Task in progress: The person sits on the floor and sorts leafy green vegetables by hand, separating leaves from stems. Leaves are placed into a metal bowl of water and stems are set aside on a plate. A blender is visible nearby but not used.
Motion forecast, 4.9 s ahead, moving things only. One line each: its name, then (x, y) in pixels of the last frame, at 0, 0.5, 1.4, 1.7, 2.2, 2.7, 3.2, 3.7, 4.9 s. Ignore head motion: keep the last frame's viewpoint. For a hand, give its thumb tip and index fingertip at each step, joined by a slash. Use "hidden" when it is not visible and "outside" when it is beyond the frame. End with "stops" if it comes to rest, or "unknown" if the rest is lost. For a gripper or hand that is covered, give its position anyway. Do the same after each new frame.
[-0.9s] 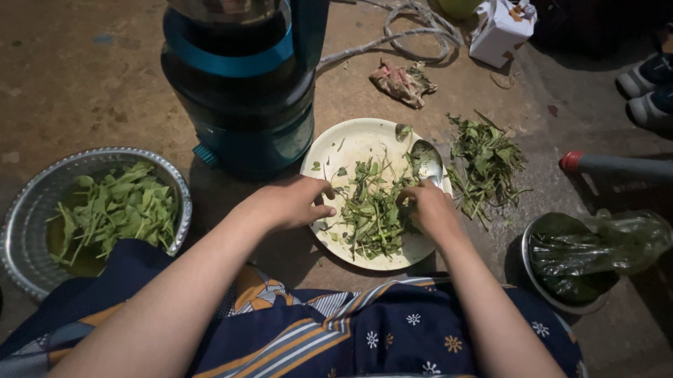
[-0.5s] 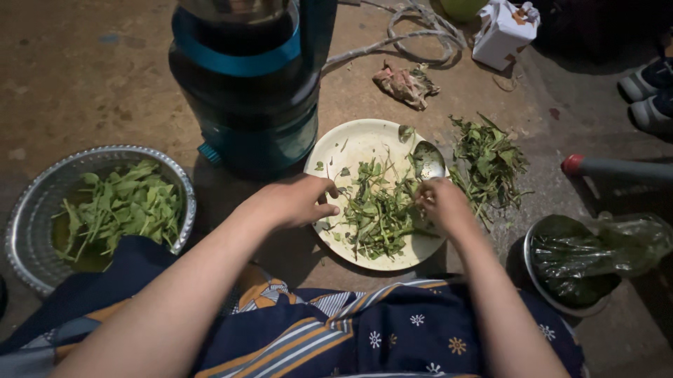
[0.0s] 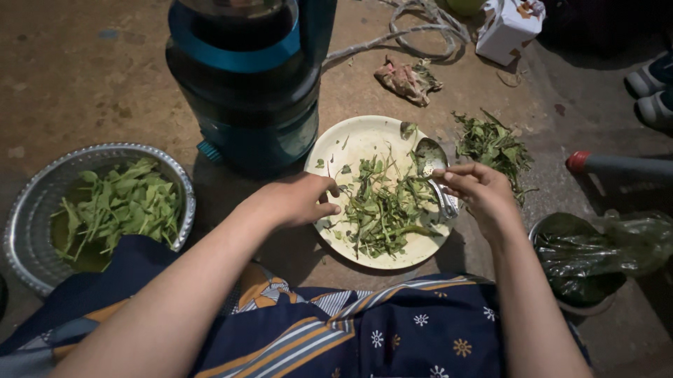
loose bunch of green stems and leaves: (382, 210) (382, 210) (380, 211) (382, 211) (382, 211) (382, 211) (380, 212) (380, 212) (458, 235)
left hand: (337, 212)/(335, 193) (337, 213)/(334, 195) (336, 213)/(333, 196) (337, 214)/(334, 195) (337, 213)/(334, 195) (337, 214)/(335, 196) (336, 214)/(333, 196) (336, 214)/(333, 196) (430, 260)/(424, 238)
right hand: (451, 177)/(448, 171) (455, 173)/(447, 170) (421, 215)/(426, 211) (430, 204)/(431, 205) (439, 188)/(443, 193) (424, 201)/(423, 201) (416, 215)/(415, 204) (414, 210)/(415, 204) (553, 234)/(537, 239)

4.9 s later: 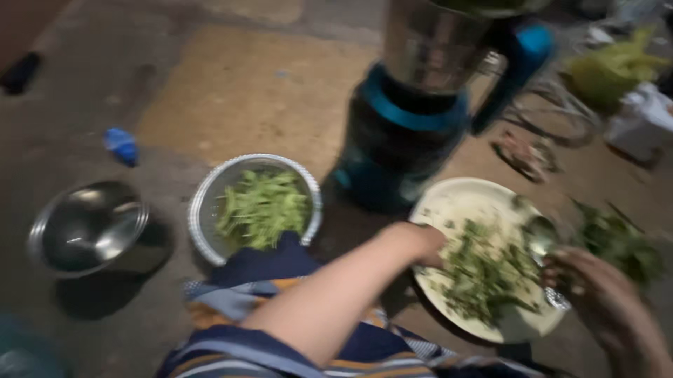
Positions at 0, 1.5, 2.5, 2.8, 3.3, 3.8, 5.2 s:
loose bunch of green stems and leaves: (484, 273) (484, 273) (484, 273) (486, 227) (508, 229) (484, 222) (478, 225)
left hand: (441, 271)/(434, 249) (361, 241)/(346, 232) (344, 241)/(333, 219) (347, 241)/(335, 219) (350, 242)/(340, 219) stops
right hand: (565, 248)/(549, 252) (579, 251)/(573, 241) (441, 243)/(446, 222) (409, 247)/(409, 213) (422, 256)/(416, 242) (406, 269)/(386, 241) (396, 274)/(384, 258)

